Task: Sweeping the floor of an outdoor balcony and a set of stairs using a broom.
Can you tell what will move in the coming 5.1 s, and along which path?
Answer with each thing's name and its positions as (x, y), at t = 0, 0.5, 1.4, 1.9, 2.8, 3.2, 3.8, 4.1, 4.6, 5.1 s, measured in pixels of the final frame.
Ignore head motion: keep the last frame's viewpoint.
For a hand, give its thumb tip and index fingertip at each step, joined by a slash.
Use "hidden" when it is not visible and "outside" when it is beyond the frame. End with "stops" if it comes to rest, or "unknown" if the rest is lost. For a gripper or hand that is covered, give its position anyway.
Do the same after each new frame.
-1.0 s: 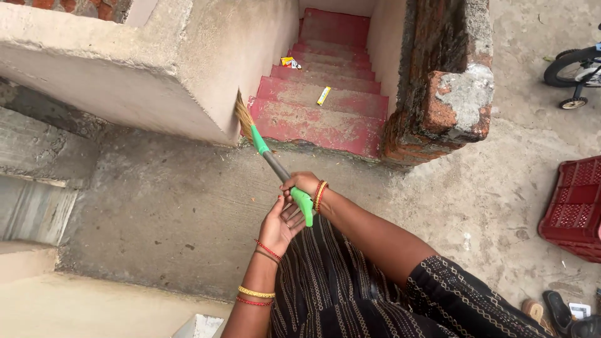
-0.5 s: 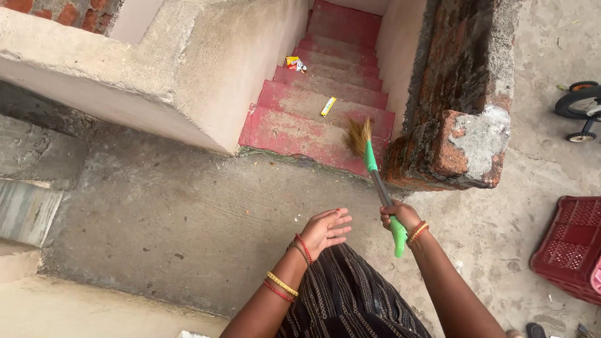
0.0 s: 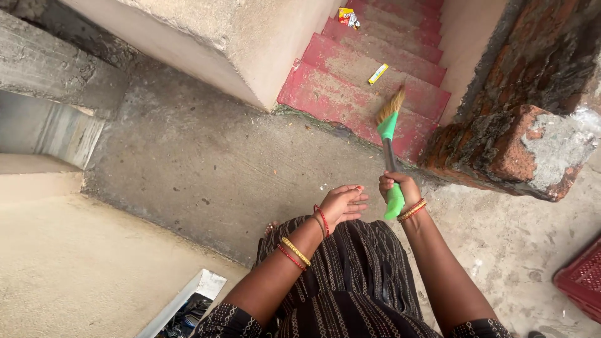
grass broom with green and grey handle: (388, 146) (237, 197) (289, 214) (392, 268) outside (391, 273) (417, 335) (360, 248) (305, 168) (426, 172)
left hand: (357, 190)/(362, 189) (248, 201)/(258, 202) (275, 222)/(282, 220) (284, 230)/(291, 229) (315, 259)/(320, 259) (330, 276)/(336, 278) (313, 272)/(319, 273) (302, 254)/(309, 253) (297, 206)/(303, 211) (393, 194)/(397, 197)
right hand: (388, 173)/(389, 174) (244, 237)/(243, 244) (278, 256)/(281, 257) (368, 272)/(367, 276) (397, 321)/(396, 324) (372, 296)/(371, 297) (383, 311)/(382, 313) (329, 266)/(328, 265) (302, 207)/(301, 202) (398, 206)/(403, 202)

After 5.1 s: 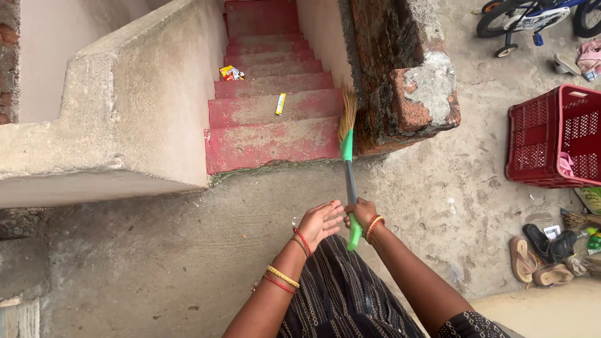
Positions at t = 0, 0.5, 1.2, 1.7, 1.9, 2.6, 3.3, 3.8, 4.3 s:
grass broom with green and grey handle: (348, 167) (295, 110) (229, 89) (269, 91) (274, 75) (260, 77) (323, 82) (333, 63) (315, 62)
narrow yellow and white wrapper: (281, 104) (281, 104) (281, 104) (281, 104) (274, 67) (264, 42) stops
left hand: (330, 203)/(338, 202) (296, 169)/(301, 166) (228, 108)/(238, 116) (246, 92)/(257, 99) (249, 85)/(261, 91) (274, 76)/(281, 88) (294, 77)/(301, 89) (295, 72)/(303, 83) (299, 69)/(308, 79)
right hand: (345, 208)/(348, 201) (307, 153)/(306, 152) (245, 120)/(250, 120) (302, 105)/(299, 102) (302, 102)/(302, 98) (295, 105)/(290, 97) (359, 104)/(355, 96) (334, 96)/(340, 99) (317, 88)/(317, 91)

